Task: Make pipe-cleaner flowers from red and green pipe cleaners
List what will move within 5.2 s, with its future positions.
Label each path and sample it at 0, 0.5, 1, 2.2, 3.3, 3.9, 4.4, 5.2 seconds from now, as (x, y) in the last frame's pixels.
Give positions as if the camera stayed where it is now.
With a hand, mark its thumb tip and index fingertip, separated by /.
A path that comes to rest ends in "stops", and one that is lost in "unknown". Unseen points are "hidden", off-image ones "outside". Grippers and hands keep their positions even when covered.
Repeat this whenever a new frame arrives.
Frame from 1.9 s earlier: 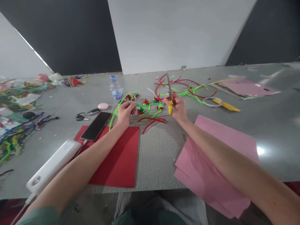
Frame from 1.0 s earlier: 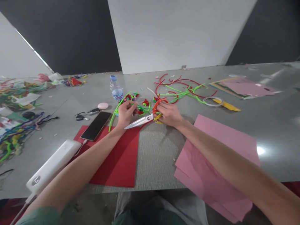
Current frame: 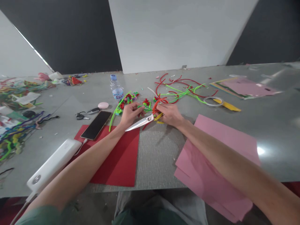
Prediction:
scissors with red and yellow handles: (150, 119) (150, 114) (149, 116) (155, 120) (154, 119) (151, 121) (153, 113) (152, 114)
green pipe cleaner: (147, 109) (146, 109) (145, 108) (142, 107) (143, 104) (136, 104) (130, 102) (139, 106)
left hand: (145, 106)/(143, 110) (142, 104)/(139, 108) (140, 102)/(137, 107) (130, 98)/(127, 103) (139, 102)/(138, 106) (141, 101)/(142, 110) (136, 100)/(137, 104) (141, 108)/(144, 110)
right hand: (155, 111)/(155, 113) (156, 108)/(157, 111) (155, 110)/(156, 113) (156, 113)/(154, 107) (159, 112)/(159, 113) (154, 114)/(157, 115) (153, 117)/(158, 111) (151, 118)/(158, 115)

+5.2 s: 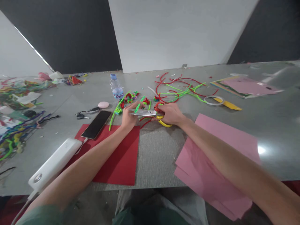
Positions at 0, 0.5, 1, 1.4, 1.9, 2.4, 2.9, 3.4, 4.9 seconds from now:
scissors with red and yellow handles: (152, 113) (153, 113) (152, 113) (151, 114) (159, 104) (171, 97) (185, 88) (189, 86) (169, 93)
green pipe cleaner: (139, 105) (139, 105) (138, 105) (135, 104) (134, 105) (147, 118) (153, 115) stops
left hand: (141, 108)/(144, 109) (140, 110)/(143, 110) (141, 106)/(145, 108) (140, 102)/(143, 105) (139, 102)/(143, 106) (150, 118)/(157, 117) (142, 111)/(153, 105) (152, 122)/(159, 118) (150, 117)/(154, 116)
right hand: (152, 118)/(158, 114) (152, 119)/(160, 115) (151, 118)/(158, 114) (151, 119)/(158, 115) (155, 109)/(164, 110) unknown

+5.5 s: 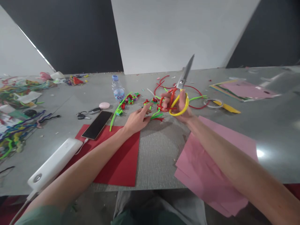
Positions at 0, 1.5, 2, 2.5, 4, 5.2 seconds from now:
scissors with red and yellow handles: (180, 85) (189, 85) (192, 86) (155, 101) (170, 91) (179, 91)
red pipe cleaner: (164, 100) (137, 98) (143, 106) (154, 115) (153, 113) (156, 105)
loose bunch of red and green pipe cleaners: (184, 94) (190, 100) stops
left hand: (148, 117)/(153, 105) (129, 97)/(131, 101) (137, 100)/(138, 102) (149, 110)/(151, 111) (153, 117)/(151, 122) (149, 112)/(147, 117)
right hand: (179, 89)/(160, 99) (192, 84)/(181, 96) (185, 88)/(187, 97) (151, 115)/(159, 113) (158, 109)/(163, 106) (163, 104)/(168, 100)

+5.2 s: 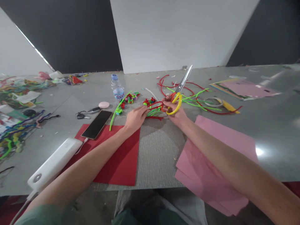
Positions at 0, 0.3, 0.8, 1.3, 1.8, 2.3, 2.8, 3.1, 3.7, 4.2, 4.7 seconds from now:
scissors with red and yellow handles: (179, 89) (177, 89) (177, 88) (158, 102) (159, 102) (160, 101) (160, 101) (160, 102) (164, 98) (176, 92) (180, 88)
red pipe cleaner: (156, 104) (156, 103) (145, 100) (141, 99) (137, 98) (142, 98) (142, 98) (142, 98) (139, 101) (154, 113) (153, 112)
left hand: (149, 111)/(147, 116) (148, 111)/(147, 115) (142, 104)/(140, 111) unknown
right hand: (163, 103)/(168, 99) (162, 102)/(167, 99) (164, 99)/(169, 99) (160, 109)/(164, 102) (160, 109)/(165, 102) (159, 107)/(165, 103) (160, 108)/(165, 105) (160, 107)/(164, 106) (162, 104)/(167, 108) (171, 95)/(173, 104) (173, 94)/(172, 96)

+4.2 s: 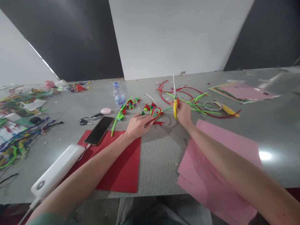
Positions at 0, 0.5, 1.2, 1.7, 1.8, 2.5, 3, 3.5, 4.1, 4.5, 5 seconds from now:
scissors with red and yellow handles: (175, 97) (179, 93) (167, 101) (164, 102) (163, 103) (159, 102) (142, 135) (139, 139) (172, 94) (165, 98) (171, 95)
green pipe cleaner: hidden hidden hidden hidden hidden hidden (149, 107) (145, 92) (151, 110) (159, 113) (169, 113)
left hand: (152, 121)/(154, 121) (151, 120)/(152, 120) (152, 123)/(154, 123) (152, 124)/(154, 124) (152, 124)/(154, 124) (152, 122)/(153, 123) (145, 111)/(146, 116) (143, 109)/(142, 109) (150, 116)/(148, 118) (154, 120)/(151, 124) (151, 119)/(151, 118)
right hand: (171, 100)/(173, 108) (172, 100)/(172, 101) (171, 112)/(171, 106) (170, 112)/(169, 108) (169, 113)/(168, 109) (169, 110)/(166, 105) (151, 123)/(149, 124) (146, 131)/(146, 130) (162, 108)/(165, 107) (158, 115)/(159, 113) (162, 108)/(165, 108)

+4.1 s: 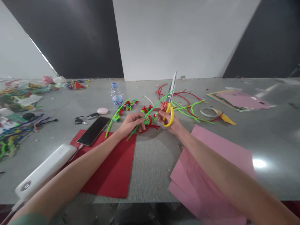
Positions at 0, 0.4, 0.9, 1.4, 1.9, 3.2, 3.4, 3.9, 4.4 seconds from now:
scissors with red and yellow handles: (169, 99) (162, 102) (169, 100) (175, 103) (175, 103) (168, 104) (170, 104) (164, 108) (168, 104)
green pipe cleaner: (148, 113) (156, 117) (166, 117) (159, 114) (159, 113) (155, 128) (156, 128) (153, 125) (145, 113)
left hand: (147, 119)/(145, 121) (150, 123)/(147, 127) (147, 122)/(147, 121) (145, 125)/(148, 127) (148, 124)/(148, 129) (154, 136)/(152, 137) (155, 136)/(152, 136) (153, 135)/(151, 138) (142, 119)/(139, 120)
right hand: (158, 112)/(162, 111) (154, 118)/(156, 117) (158, 112)/(162, 111) (160, 111)/(165, 111) (161, 108)/(162, 109) (154, 113)/(158, 113) (154, 112)/(158, 112) (152, 114)/(156, 113) (160, 109)/(163, 109)

